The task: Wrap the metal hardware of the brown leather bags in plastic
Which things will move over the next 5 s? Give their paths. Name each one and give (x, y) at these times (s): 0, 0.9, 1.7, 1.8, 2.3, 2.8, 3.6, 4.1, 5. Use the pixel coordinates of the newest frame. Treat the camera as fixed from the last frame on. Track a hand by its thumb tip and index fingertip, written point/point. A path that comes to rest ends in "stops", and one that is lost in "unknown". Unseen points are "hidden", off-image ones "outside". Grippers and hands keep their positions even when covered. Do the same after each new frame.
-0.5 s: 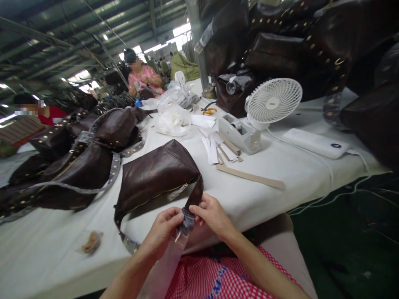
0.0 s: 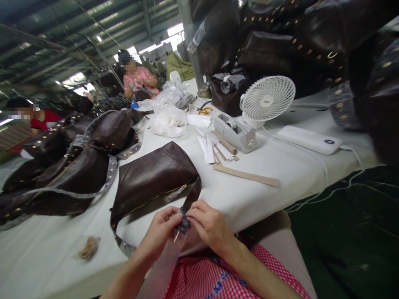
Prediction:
clear plastic sleeve: (168, 257) (168, 254) (163, 252) (164, 252) (170, 250) (183, 249) (171, 247) (183, 212) (199, 229)
left hand: (186, 215)/(184, 218) (185, 215)/(187, 220) (185, 204)/(181, 209) (186, 203)/(182, 209) (188, 203)/(184, 209) (192, 204)/(189, 208) (190, 217)/(190, 226) (185, 218)/(188, 225) (193, 209)/(198, 210)
right hand: (190, 216)/(184, 220) (191, 212)/(191, 216) (187, 204)/(189, 208) (187, 203)/(189, 207) (190, 203)/(194, 199) (201, 207)/(197, 213) (190, 203)/(189, 204) (191, 201)/(190, 208) (206, 204)/(201, 209)

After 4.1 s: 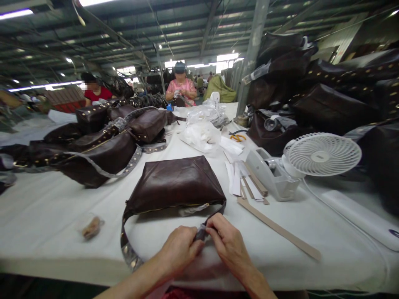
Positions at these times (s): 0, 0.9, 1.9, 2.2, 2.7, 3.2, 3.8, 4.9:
brown leather bag with studded strap: (176, 184) (174, 186) (174, 186) (175, 186) (176, 184) (170, 186) (159, 188) (99, 203)
clear plastic sleeve: (199, 235) (216, 264) (206, 272) (205, 269) (193, 257) (179, 249) (169, 229) (93, 186)
left hand: (199, 243)/(200, 251) (212, 237)/(218, 241) (209, 238)/(213, 243) (212, 232)/(215, 237) (209, 223)/(208, 229) (197, 237)/(200, 241) (180, 224)/(179, 220) (129, 199)/(135, 186)
right hand: (211, 226)/(208, 233) (229, 238)/(223, 242) (227, 241)/(222, 246) (228, 238)/(220, 237) (221, 230)/(213, 232) (210, 213)/(201, 209) (186, 214)/(186, 221) (120, 163)/(122, 169)

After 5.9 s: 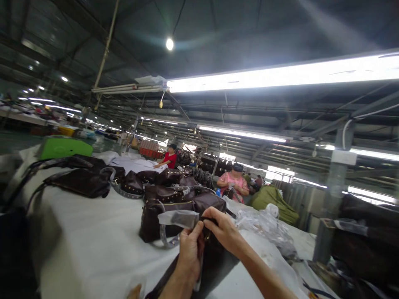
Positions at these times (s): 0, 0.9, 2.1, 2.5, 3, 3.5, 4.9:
brown leather bag with studded strap: (209, 264) (195, 269) (206, 269) (204, 269) (201, 269) (205, 272) outside
clear plastic sleeve: (178, 218) (172, 233) (184, 235) (180, 228) (181, 228) (187, 232) outside
left hand: (203, 220)/(197, 230) (202, 226)/(206, 228) (184, 224)/(189, 218) (185, 219)/(185, 215) (182, 214)/(181, 207) (186, 217)/(189, 214) outside
right hand: (206, 220)/(204, 220) (209, 220)/(201, 212) (211, 221)/(214, 229) (211, 217)/(210, 227) (217, 222)/(217, 228) (222, 224)/(222, 231) outside

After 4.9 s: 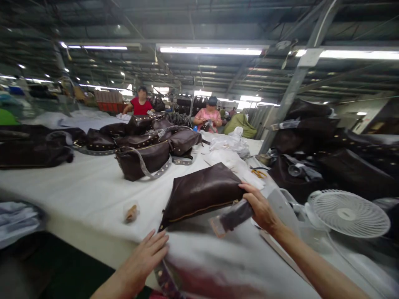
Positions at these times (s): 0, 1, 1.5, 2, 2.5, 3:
brown leather bag with studded strap: (201, 193) (215, 194) (210, 194) (215, 194) (213, 193) (222, 193)
clear plastic sleeve: (231, 218) (243, 228) (242, 239) stops
left hand: (150, 268)/(173, 252) (178, 225)/(180, 228) (167, 216)/(169, 220) (172, 223)/(182, 214) (184, 215)/(183, 218) (242, 249)/(250, 234)
right hand: (248, 202)/(240, 202) (234, 244)/(222, 226) outside outside outside outside

